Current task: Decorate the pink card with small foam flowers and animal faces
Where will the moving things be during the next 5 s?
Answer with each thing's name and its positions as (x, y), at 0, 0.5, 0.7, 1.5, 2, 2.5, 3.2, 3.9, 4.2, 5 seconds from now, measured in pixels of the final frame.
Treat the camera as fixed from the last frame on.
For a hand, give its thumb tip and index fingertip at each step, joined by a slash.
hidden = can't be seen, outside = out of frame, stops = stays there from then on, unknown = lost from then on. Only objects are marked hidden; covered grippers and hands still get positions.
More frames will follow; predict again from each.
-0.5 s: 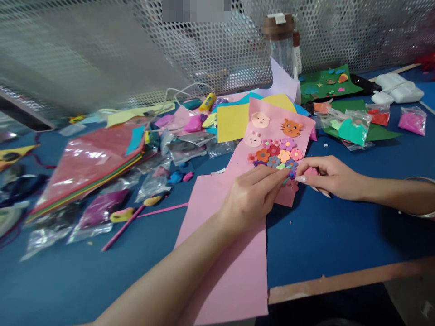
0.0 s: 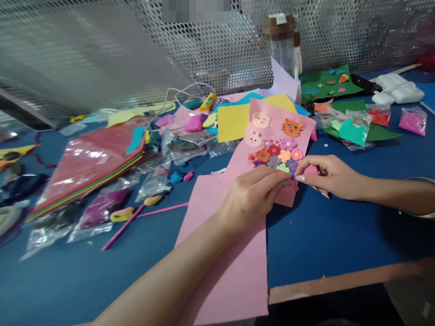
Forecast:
left hand: (285, 181)/(291, 180) (292, 188)/(290, 188) (289, 184)/(290, 182) (291, 190)/(291, 190) (290, 188)/(291, 186) (288, 185)/(290, 182) (285, 181)/(292, 180) (285, 184)/(290, 184) (284, 185)/(291, 185) (285, 189)/(288, 192)
right hand: (299, 179)/(297, 180) (299, 176)/(299, 183) (298, 176)/(299, 183) (300, 178)/(300, 185) stops

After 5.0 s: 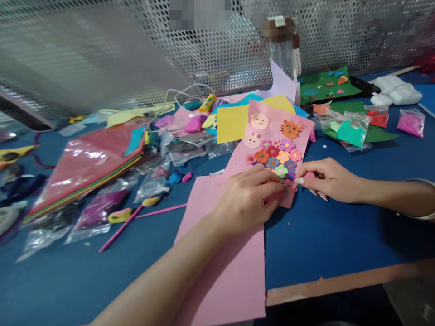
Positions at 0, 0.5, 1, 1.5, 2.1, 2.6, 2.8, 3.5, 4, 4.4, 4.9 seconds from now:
left hand: (283, 190)/(286, 193) (264, 206)/(281, 197) (275, 218)/(280, 206) (290, 229)/(283, 203) (281, 215)/(281, 205) (301, 186)/(301, 177) (299, 186)/(299, 188) (288, 183)/(288, 187) (287, 186)/(289, 184) (277, 176)/(287, 169) (276, 177)/(287, 166)
right hand: (296, 182)/(299, 189) (300, 174)/(299, 184) (299, 170)/(306, 187) (298, 174)/(300, 187) (306, 164)/(310, 183) (295, 185)/(288, 162) (291, 181)/(282, 166) (297, 172)/(310, 181) (300, 157)/(303, 169) (299, 160)/(305, 175) (299, 165)/(304, 177)

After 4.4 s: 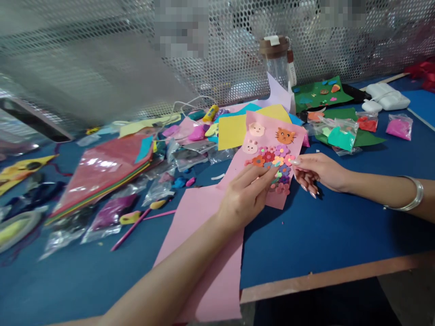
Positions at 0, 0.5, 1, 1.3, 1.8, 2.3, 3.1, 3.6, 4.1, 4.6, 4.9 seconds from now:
left hand: (271, 179)/(280, 172) (270, 179)/(280, 169) (270, 180)/(282, 171) (283, 190)/(282, 186) (281, 188)/(282, 183) (282, 188)/(282, 184) (291, 194)/(290, 193) (290, 192)/(287, 194) (270, 181)/(280, 172) (277, 186)/(282, 178) (281, 189)/(283, 185)
right hand: (292, 164)/(297, 178) (292, 168)/(296, 179) (292, 170)/(296, 181) (293, 171)/(295, 182) (292, 173)/(295, 183) (290, 173)/(295, 184) (282, 201)/(313, 203) (285, 184)/(293, 201) (292, 171)/(302, 183) (290, 179)/(307, 186) (289, 177)/(301, 184)

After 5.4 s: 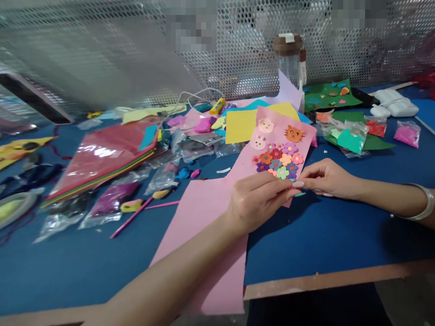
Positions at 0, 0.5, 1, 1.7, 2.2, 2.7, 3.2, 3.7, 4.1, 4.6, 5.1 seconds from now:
left hand: (297, 192)/(293, 187) (298, 189)/(298, 190) (278, 177)/(292, 167) (292, 189)/(288, 185) (290, 186)/(287, 183) (282, 180)/(289, 176) (283, 183)/(285, 181) (290, 192)/(291, 192) (280, 195)/(291, 189) (284, 205)/(294, 201) (279, 204)/(282, 205)
right hand: (294, 186)/(299, 193) (295, 187)/(308, 198) (297, 167)/(312, 177) (303, 160)/(317, 174) (304, 161)/(316, 175) (303, 160)/(308, 175) (299, 165)/(306, 183) (300, 171)/(306, 188) (300, 175)/(306, 189) stops

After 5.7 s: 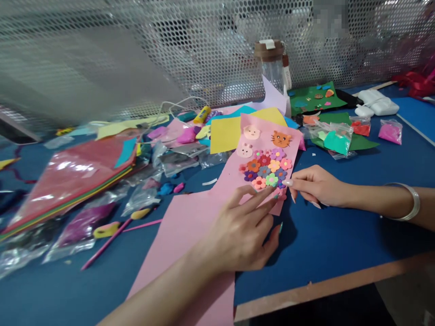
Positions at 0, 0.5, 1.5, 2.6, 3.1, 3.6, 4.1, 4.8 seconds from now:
pink card with flowers and animal faces: (264, 163) (264, 163) (264, 163) (269, 168) (247, 161) (254, 160) stops
clear bag of purple clay: (85, 225) (85, 225) (85, 225) (85, 225) (85, 225) (137, 200) (193, 174) (287, 169)
left hand: (279, 222)/(271, 228) (278, 228)/(271, 234) (280, 227)/(273, 231) (238, 169)/(240, 161) (211, 157)/(209, 145) unknown
right hand: (287, 185)/(295, 200) (287, 186)/(295, 201) (288, 188)/(295, 202) (295, 205)/(297, 205) (295, 203)/(303, 205) (294, 204)/(301, 206) (282, 214)/(278, 179) (289, 168)/(296, 181)

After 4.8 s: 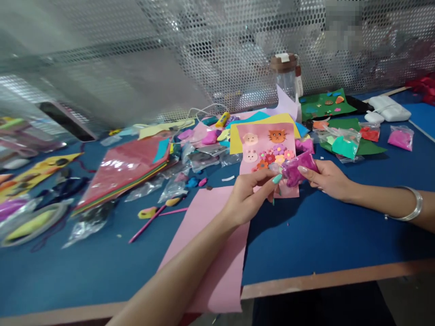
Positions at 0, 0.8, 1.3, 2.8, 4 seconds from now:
clear bag of purple clay: (296, 169) (297, 169) (299, 169) (264, 149) (305, 185)
left hand: (280, 179)/(281, 190) (278, 185)/(284, 188) (283, 186)/(289, 192) (258, 173)/(258, 184) (285, 198)/(284, 206)
right hand: (298, 168)/(304, 181) (301, 167)/(305, 182) (301, 167)/(311, 181) (300, 177)/(306, 181) (302, 214)/(316, 217)

